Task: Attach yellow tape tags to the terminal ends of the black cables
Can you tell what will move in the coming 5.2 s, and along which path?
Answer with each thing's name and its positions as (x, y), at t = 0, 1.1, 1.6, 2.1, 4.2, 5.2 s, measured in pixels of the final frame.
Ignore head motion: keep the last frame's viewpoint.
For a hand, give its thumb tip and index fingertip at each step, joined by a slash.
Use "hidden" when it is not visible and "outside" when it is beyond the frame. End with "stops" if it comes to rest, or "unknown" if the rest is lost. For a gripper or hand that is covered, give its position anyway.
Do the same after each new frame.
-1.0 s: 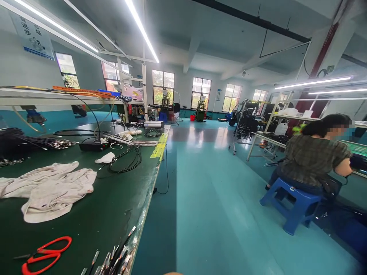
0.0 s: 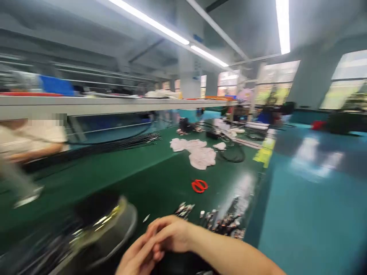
black cable with metal terminal: (153, 243) (141, 242) hidden hidden (144, 239) (150, 237)
yellow tape tag: hidden (131, 191) (140, 204) (149, 218) hidden (151, 223)
right hand: (152, 242)/(148, 235) (132, 191)/(135, 193) unknown

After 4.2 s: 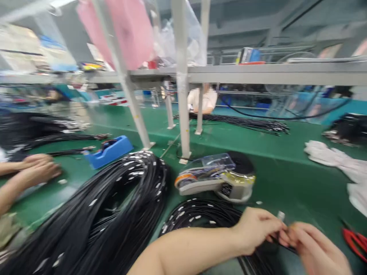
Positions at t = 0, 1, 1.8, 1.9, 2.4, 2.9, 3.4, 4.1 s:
black cable with metal terminal: (279, 235) (290, 243) (289, 244) (286, 242) (289, 242) (289, 243) (292, 244) (302, 257)
yellow tape tag: hidden (294, 231) (291, 229) (290, 229) (288, 227) (289, 231) (293, 231) (303, 249)
left hand: (286, 226)/(290, 232) (302, 237)/(296, 246) (300, 236)/(290, 244) (294, 228)/(289, 242) (307, 248)/(291, 234) (300, 242)/(288, 239) (300, 237)/(299, 244) (315, 256)/(307, 265)

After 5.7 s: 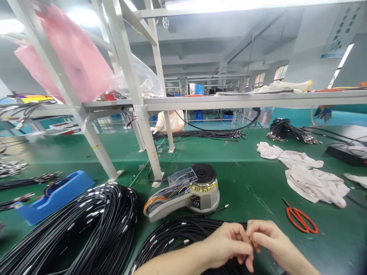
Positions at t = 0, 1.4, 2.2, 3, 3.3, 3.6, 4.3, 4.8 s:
black cable with metal terminal: (249, 248) (274, 253) hidden hidden hidden hidden hidden hidden
black cable with metal terminal: hidden hidden (239, 248) (236, 245) (236, 244) (237, 243) (234, 241) (234, 238)
left hand: (256, 253)/(250, 250) outside (249, 235)/(249, 241) (241, 222)/(242, 236) (242, 225)/(243, 237) (244, 229)/(247, 238) (242, 227)/(245, 237) (237, 218)/(241, 229)
right hand: (251, 233)/(248, 239) (304, 260)/(298, 261) (239, 213)/(243, 219) (233, 222)/(226, 216) (233, 219)/(230, 220) (237, 223)/(234, 224) (237, 220)/(235, 223) (262, 208)/(255, 198)

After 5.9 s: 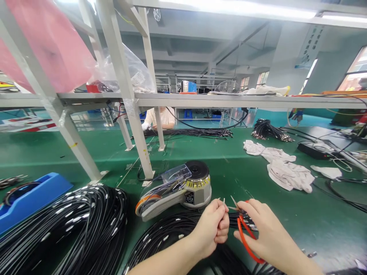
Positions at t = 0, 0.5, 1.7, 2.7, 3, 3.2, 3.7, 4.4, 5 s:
red-handled scissors: (245, 229) (240, 228) (238, 225) (270, 203) (281, 207) stops
black cable with metal terminal: (218, 225) (219, 220) (219, 217) (217, 211) (216, 213) (216, 214) (222, 219) stops
left hand: (227, 203)/(225, 209) (229, 203)/(225, 211) (229, 200)/(224, 211) (219, 193)/(222, 210) (224, 201)/(222, 209) (224, 205)/(224, 206) (231, 205)/(232, 210) (228, 204)/(228, 208) (227, 200)/(223, 206)
right hand: (241, 230)/(236, 209) (241, 223)/(233, 207) (236, 215)/(230, 203) (274, 198)/(271, 190) (259, 194)/(256, 191) (234, 192)/(229, 192) (225, 205)/(223, 205) (225, 203)/(219, 201) (225, 200)/(225, 207)

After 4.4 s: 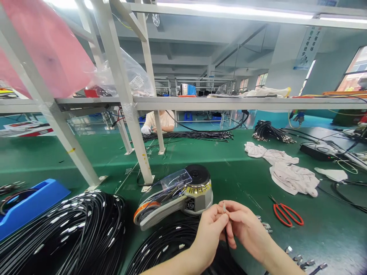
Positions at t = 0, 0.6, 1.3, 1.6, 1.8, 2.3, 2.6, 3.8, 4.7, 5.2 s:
black cable with metal terminal: (225, 232) (225, 232) (220, 217) (216, 215) (218, 213) (215, 215) (220, 225) (220, 224) (219, 220) (217, 222)
yellow tape tag: hidden hidden hidden (208, 184) (207, 185) (220, 196) (221, 202) hidden (219, 201) (217, 200)
left hand: (230, 213)/(230, 217) (229, 208)/(225, 214) (218, 199)/(221, 206) (214, 195)/(219, 205) (217, 199)/(220, 199) (217, 196)/(217, 203) (224, 203)/(221, 212) (222, 202)/(221, 217) (222, 207)/(217, 209) (220, 205)/(217, 209)
right hand: (227, 212)/(220, 209) (227, 208)/(227, 216) (220, 181)/(218, 185) (211, 175)/(210, 182) (208, 181)/(210, 188) (221, 188)/(225, 198) (222, 201)/(226, 213) (221, 207)/(224, 217) (218, 199)/(219, 204) (219, 197)/(219, 206)

